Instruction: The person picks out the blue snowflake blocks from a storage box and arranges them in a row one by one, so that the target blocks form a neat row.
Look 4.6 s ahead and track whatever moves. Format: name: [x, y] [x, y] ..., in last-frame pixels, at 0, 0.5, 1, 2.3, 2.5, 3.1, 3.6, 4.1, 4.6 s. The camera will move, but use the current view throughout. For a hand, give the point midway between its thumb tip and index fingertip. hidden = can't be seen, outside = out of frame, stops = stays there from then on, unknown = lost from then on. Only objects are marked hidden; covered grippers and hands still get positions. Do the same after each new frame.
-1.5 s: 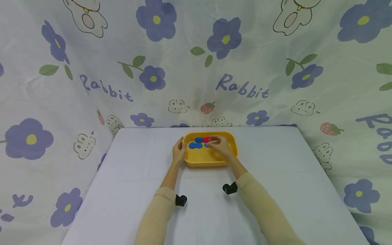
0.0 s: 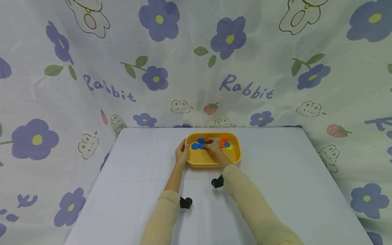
blue snowflake block: [201, 146] [201, 146] [201, 147] [203, 151] [202, 159] [197, 177] [200, 180] [200, 183] [199, 184]
right hand: [200, 144] [199, 147] [198, 148] [203, 150] [202, 158] [197, 177] [199, 179] stops

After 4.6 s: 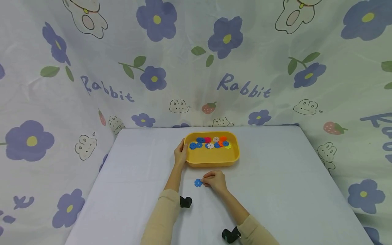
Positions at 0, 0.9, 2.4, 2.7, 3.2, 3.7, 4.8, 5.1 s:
blue snowflake block: [199, 145] [199, 145] [193, 147] [190, 147] [191, 147] [193, 147] [207, 152] [210, 160]
right hand: [199, 181] [196, 142] [190, 145] [189, 147] [185, 150] [192, 145] [207, 151] [210, 159]

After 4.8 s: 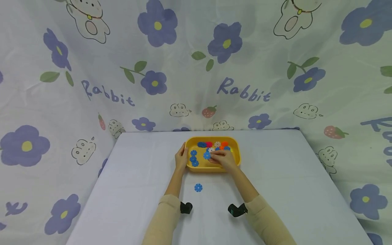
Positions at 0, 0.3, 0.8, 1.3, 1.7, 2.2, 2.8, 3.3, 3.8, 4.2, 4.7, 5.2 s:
blue snowflake block: [207, 156] [210, 164] [210, 182] [207, 187] stops
right hand: [207, 155] [210, 163] [210, 182] [208, 187] [206, 187] [206, 187] [203, 182] [202, 182] [203, 184] [205, 164] [194, 157] [190, 159]

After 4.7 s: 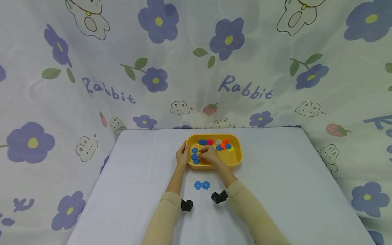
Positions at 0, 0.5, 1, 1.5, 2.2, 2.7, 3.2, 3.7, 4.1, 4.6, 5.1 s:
blue snowflake block: [194, 157] [192, 157] hidden hidden [201, 148] [215, 155] [217, 174] [218, 183] [216, 183] stops
right hand: [195, 155] [191, 156] [185, 158] [184, 158] [200, 148] [215, 155] [218, 174] [219, 183] [216, 183] [214, 184] [213, 184]

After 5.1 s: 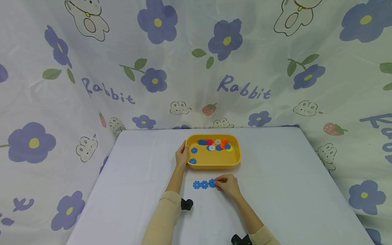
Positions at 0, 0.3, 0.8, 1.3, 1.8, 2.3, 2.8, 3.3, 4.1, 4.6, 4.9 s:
blue snowflake block: [193, 161] [193, 161] [193, 161] [193, 161] [193, 161] hidden hidden hidden [205, 150] [211, 149] [216, 153]
right hand: [212, 184] [213, 183] [208, 166] [197, 149] [191, 154] [186, 159] [190, 162] [189, 163] [204, 149] [212, 148] [217, 153]

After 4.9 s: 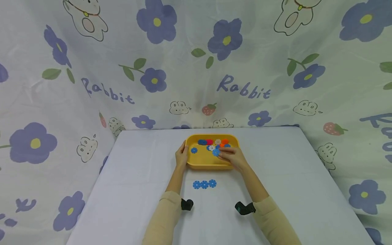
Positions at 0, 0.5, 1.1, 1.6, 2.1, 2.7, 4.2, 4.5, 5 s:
blue snowflake block: [216, 152] [224, 164] [227, 178] [225, 181] [223, 182] [221, 182] [220, 181] [220, 181] hidden
right hand: [217, 153] [225, 164] [227, 179] [225, 181] [223, 183] [221, 183] [197, 146] [192, 148] [189, 148]

